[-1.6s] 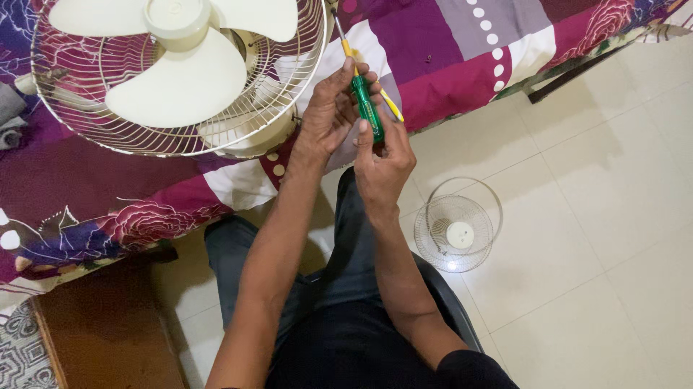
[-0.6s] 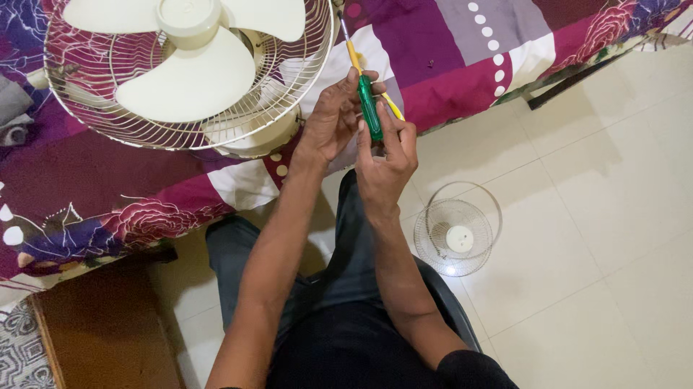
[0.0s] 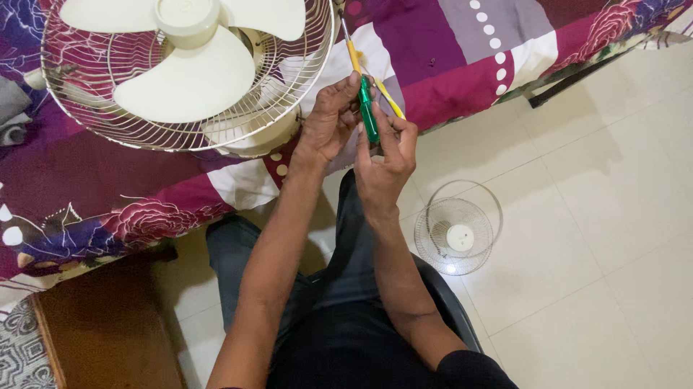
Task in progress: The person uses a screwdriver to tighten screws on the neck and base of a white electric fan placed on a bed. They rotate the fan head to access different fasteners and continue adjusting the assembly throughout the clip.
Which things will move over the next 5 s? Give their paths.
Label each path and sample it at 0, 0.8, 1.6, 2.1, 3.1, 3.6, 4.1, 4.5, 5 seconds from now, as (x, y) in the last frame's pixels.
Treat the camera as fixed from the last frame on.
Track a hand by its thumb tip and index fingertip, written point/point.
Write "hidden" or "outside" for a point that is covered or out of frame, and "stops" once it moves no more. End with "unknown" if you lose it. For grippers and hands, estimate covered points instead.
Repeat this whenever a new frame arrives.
right hand: (362, 127)/(376, 101) (366, 124)/(375, 112) (369, 128)/(385, 108) (362, 132)/(379, 112) (359, 129)/(375, 107) (366, 127)/(368, 111) (360, 129)/(373, 110) (360, 133)/(376, 110) (367, 129)/(367, 116)

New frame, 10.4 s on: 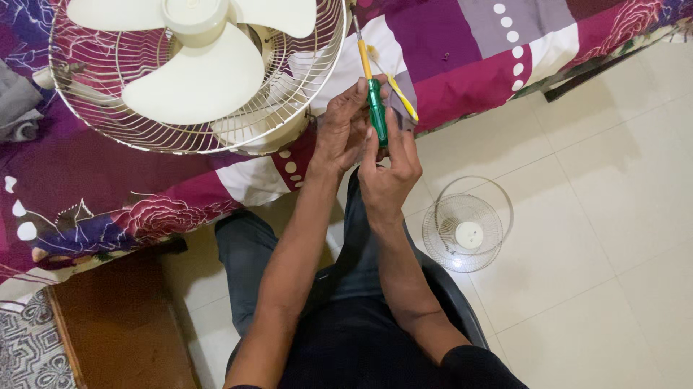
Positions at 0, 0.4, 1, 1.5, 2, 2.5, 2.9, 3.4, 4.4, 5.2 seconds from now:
right hand: (373, 131)/(389, 107) (372, 131)/(389, 107) (376, 128)/(386, 113) (373, 131)/(392, 110) (384, 132)/(382, 120) (375, 131)/(384, 114) (372, 134)/(389, 110) (376, 132)/(378, 119) (373, 132)/(390, 113) (372, 133)/(390, 110)

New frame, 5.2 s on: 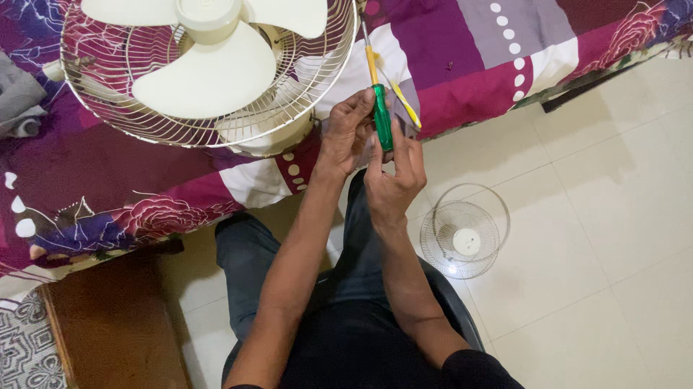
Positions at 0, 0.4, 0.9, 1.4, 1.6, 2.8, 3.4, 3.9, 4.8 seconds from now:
right hand: (375, 139)/(394, 116) (381, 140)/(374, 134) (372, 140)/(377, 125) (363, 143)/(381, 121) (365, 143)/(383, 120) (366, 143)/(383, 126) (374, 143)/(368, 138) (363, 143)/(378, 130) (384, 143)/(358, 149)

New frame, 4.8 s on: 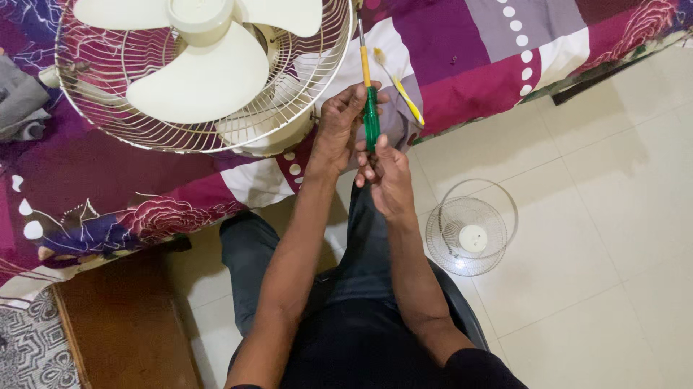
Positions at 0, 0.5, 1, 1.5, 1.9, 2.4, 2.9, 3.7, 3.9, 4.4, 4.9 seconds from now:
green-handled screwdriver: (370, 91) (369, 90) (369, 92) (367, 93) (368, 94) (367, 93) (370, 93) (371, 93) (371, 95) (376, 111) (391, 146)
left hand: (363, 88)/(378, 86) (364, 87)/(379, 81) (361, 87)/(380, 81) (360, 91)/(375, 86) (365, 92)/(376, 89) (360, 90)/(377, 85) (364, 91)/(369, 88) (346, 22)/(360, 18) (344, 26)/(355, 20) (347, 39)/(363, 38) (361, 67)/(374, 66)
right hand: (386, 141)/(360, 148) (364, 142)/(363, 145) (377, 140)/(362, 143) (373, 140)/(360, 143) (370, 140)/(364, 138) (376, 138)/(365, 136) (372, 139)/(377, 126) (383, 135)/(376, 125) (383, 137)/(378, 126) (386, 151)/(384, 136) (403, 180)/(401, 165)

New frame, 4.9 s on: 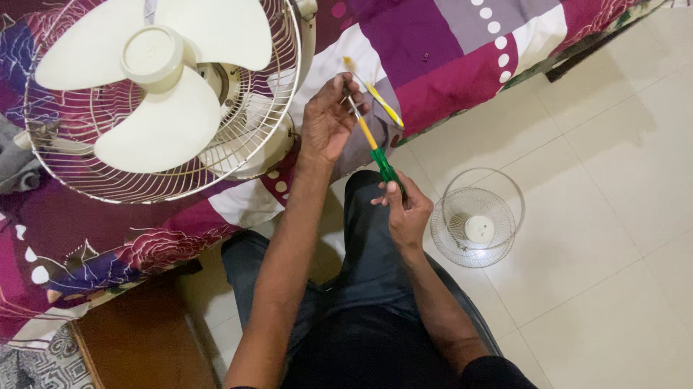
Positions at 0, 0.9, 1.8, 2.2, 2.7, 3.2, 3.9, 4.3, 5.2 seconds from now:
green-handled screwdriver: (376, 150) (450, 172) (377, 44) outside (488, 29) (264, 209) (248, 208) stops
white electric fan: (171, 95) (171, 95) (235, 69) (233, 65) (253, 84) (261, 95) (257, 105) stops
left hand: (333, 78)/(346, 74) (406, 66)/(399, 59) (124, 144)/(131, 117) (162, 140)/(183, 123) (192, 162)/(204, 141) (189, 182)/(186, 156) (211, 203)/(230, 184) (212, 200)/(232, 185) (213, 197)/(231, 189)
right hand: (392, 183)/(389, 168) (455, 207)/(444, 195) (368, 120)/(354, 96) outside (464, 94)/(463, 52) (297, 230)/(298, 221) (285, 228)/(289, 226) (285, 229)/(288, 228) (291, 215)/(270, 245)

